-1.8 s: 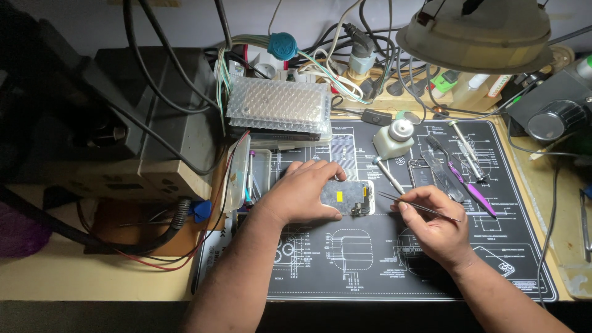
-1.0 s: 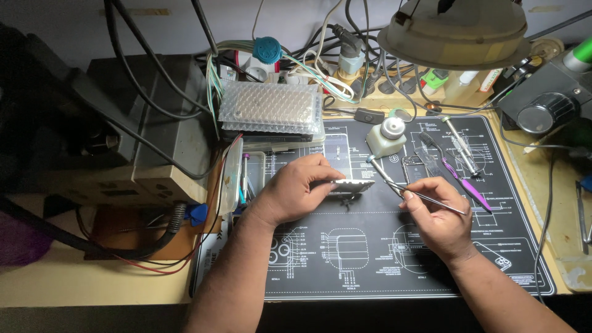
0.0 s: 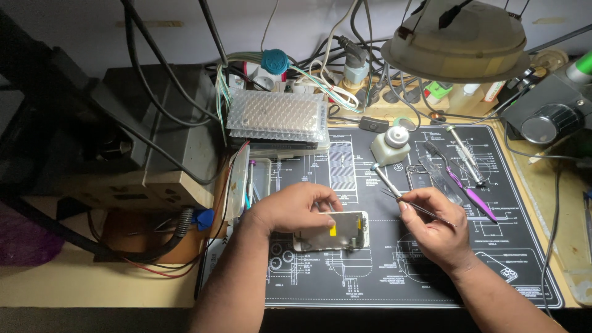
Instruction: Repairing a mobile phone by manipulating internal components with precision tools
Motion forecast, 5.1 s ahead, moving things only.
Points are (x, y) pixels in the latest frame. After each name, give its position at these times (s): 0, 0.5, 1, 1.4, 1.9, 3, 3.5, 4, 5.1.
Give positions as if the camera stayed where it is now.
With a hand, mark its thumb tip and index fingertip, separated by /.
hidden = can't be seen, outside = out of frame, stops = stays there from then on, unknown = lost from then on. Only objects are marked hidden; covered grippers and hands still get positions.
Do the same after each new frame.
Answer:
white phone screen assembly with yellow sticker: (331, 231) (326, 219) (326, 219) (328, 219) (334, 217) (337, 212) stops
metal tweezers: (419, 208) (415, 209) (413, 209) (412, 213) (413, 217) (388, 234) (385, 232) stops
small round gold part: hidden (318, 186) (301, 174) (289, 165) stops
left hand: (330, 219)/(336, 211) (323, 194)/(319, 182) (295, 167)/(294, 168) (340, 244)/(340, 201) (341, 246)/(346, 199) (346, 236)/(351, 197) stops
right hand: (403, 204)/(403, 200) (399, 205)/(398, 202) (399, 205)/(398, 203) (397, 210)/(395, 205) (398, 212)/(392, 208) (378, 227)/(376, 224) stops

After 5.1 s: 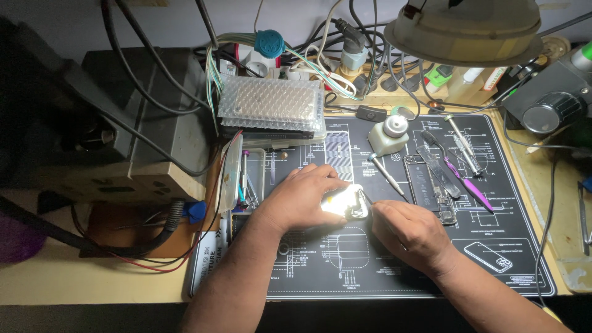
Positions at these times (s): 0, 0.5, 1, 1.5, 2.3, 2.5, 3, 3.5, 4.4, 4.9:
white phone screen assembly with yellow sticker: (334, 203) (334, 203) (334, 202) (339, 196) (343, 182) (343, 184) (341, 184) (337, 189) stops
metal tweezers: (384, 220) (387, 220) (411, 207) (423, 197) (414, 170) (412, 170) (425, 166) (420, 179) (416, 182) (415, 181)
left hand: (345, 225)/(350, 188) (346, 224)/(346, 190) (343, 227)/(347, 179) (343, 218)/(354, 175) (354, 203)/(360, 155) (354, 204)/(361, 158) (351, 202)/(360, 156) (339, 208)/(359, 166) stops
right hand: (376, 216)/(374, 211) (375, 220)/(371, 211) (394, 207)/(392, 201) (408, 194)/(406, 190) (381, 171)/(375, 173) (379, 175)/(376, 180) (401, 163)/(385, 172) (434, 167)/(406, 172) (399, 185)/(398, 178) (398, 183)/(397, 177)

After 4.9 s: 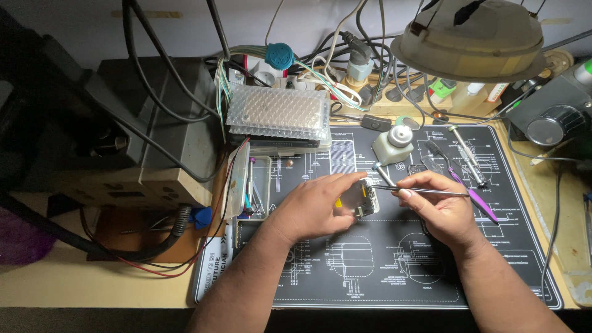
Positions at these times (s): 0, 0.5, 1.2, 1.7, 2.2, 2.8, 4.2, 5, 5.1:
left hand: (347, 218)/(365, 173) (348, 223)/(372, 186) (349, 221)/(371, 183) stops
right hand: (403, 193)/(402, 186) (409, 203)/(408, 198) (408, 200)/(405, 195) stops

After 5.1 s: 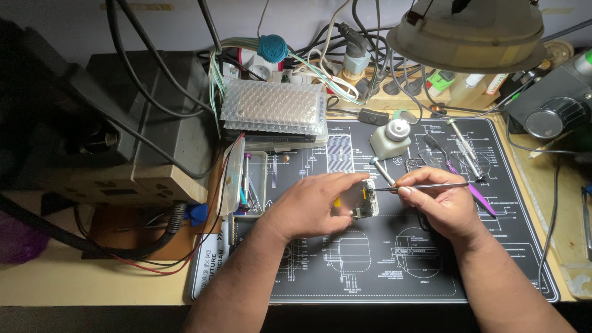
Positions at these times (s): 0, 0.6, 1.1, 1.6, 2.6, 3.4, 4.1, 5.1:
white phone screen assembly with yellow sticker: (344, 201) (344, 201) (345, 201) (345, 201) (344, 202) (344, 201) (336, 211) (338, 212)
metal tweezers: (419, 187) (420, 188) (420, 190) (420, 189) (420, 190) (424, 186) (418, 199) (417, 202)
left hand: (346, 218)/(365, 175) (346, 219)/(364, 175) (347, 219)/(365, 176) (346, 219)/(365, 176) (346, 218)/(365, 176) (346, 219)/(365, 175) (335, 234)/(358, 186) (342, 242)/(366, 195)
right hand: (402, 191)/(402, 188) (401, 192)/(402, 189) (400, 192)/(402, 190) (400, 193)/(402, 190) (400, 192)/(403, 189) (404, 186)/(407, 185) (394, 204)/(389, 196) (388, 206)/(389, 200)

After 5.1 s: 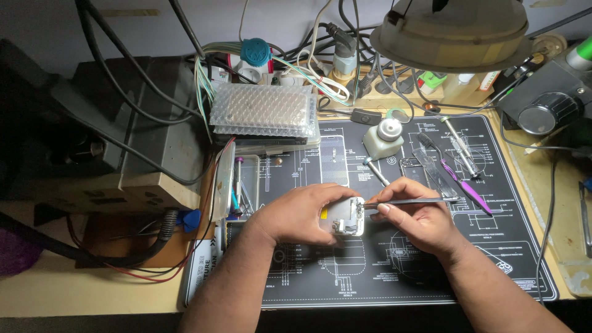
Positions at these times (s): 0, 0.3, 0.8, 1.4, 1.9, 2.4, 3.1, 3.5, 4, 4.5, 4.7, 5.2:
white phone screen assembly with yellow sticker: (330, 215) (331, 215) (330, 215) (331, 216) (332, 215) (332, 215) (331, 214) (331, 214) (332, 215) (333, 214) (333, 214) (340, 204)
metal tweezers: (411, 202) (405, 202) (407, 202) (407, 201) (408, 197) (412, 198) (408, 199) (408, 197) (409, 196) (407, 194) (408, 193) (410, 189)
left hand: (334, 245)/(359, 196) (343, 249)/(358, 192) (342, 250)/(356, 193) (342, 249)/(356, 193) (342, 249)/(357, 193) (344, 251)/(358, 193) (345, 250)/(359, 192) (344, 250)/(358, 192) (341, 246)/(358, 193) (346, 250)/(359, 195) (347, 247)/(360, 193) (329, 221)/(359, 182)
right hand: (381, 207)/(382, 200) (376, 207)/(376, 199) (378, 205)/(378, 201) (378, 206)/(380, 202) (382, 203)/(384, 200) (382, 205)/(385, 202) (377, 207)/(380, 202) (377, 205)/(380, 201) (379, 205)/(382, 201) (383, 202)/(385, 197) (384, 201)/(386, 196) (384, 195)/(386, 190)

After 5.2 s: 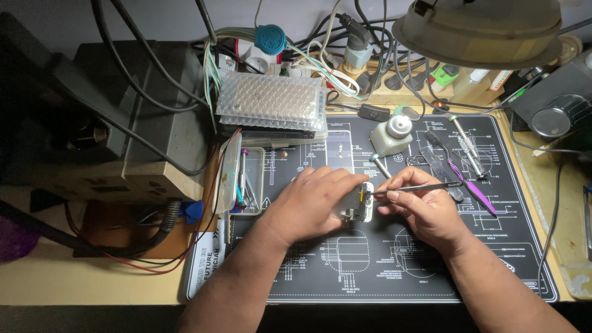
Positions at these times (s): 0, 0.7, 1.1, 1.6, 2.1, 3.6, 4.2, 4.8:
white phone screen assembly with yellow sticker: (345, 202) (356, 198) (357, 200) (357, 201) (357, 200) (351, 197) (351, 196) (347, 192)
metal tweezers: (416, 188) (426, 186) (426, 187) (427, 186) (428, 185) (425, 187) (425, 191) (429, 191)
left hand: (334, 218)/(365, 180) (352, 194)/(376, 172) (348, 207)/(377, 172) (346, 207)/(377, 173) (345, 217)/(374, 171) (339, 215)/(367, 165) (338, 214)/(366, 164) (335, 211)/(360, 159)
right hand: (390, 193)/(391, 189) (402, 195)/(406, 189) (405, 195)/(407, 190) (405, 195)/(407, 190) (404, 193)/(408, 186) (395, 192)/(400, 187) (391, 196)/(397, 191) (397, 193)/(402, 189)

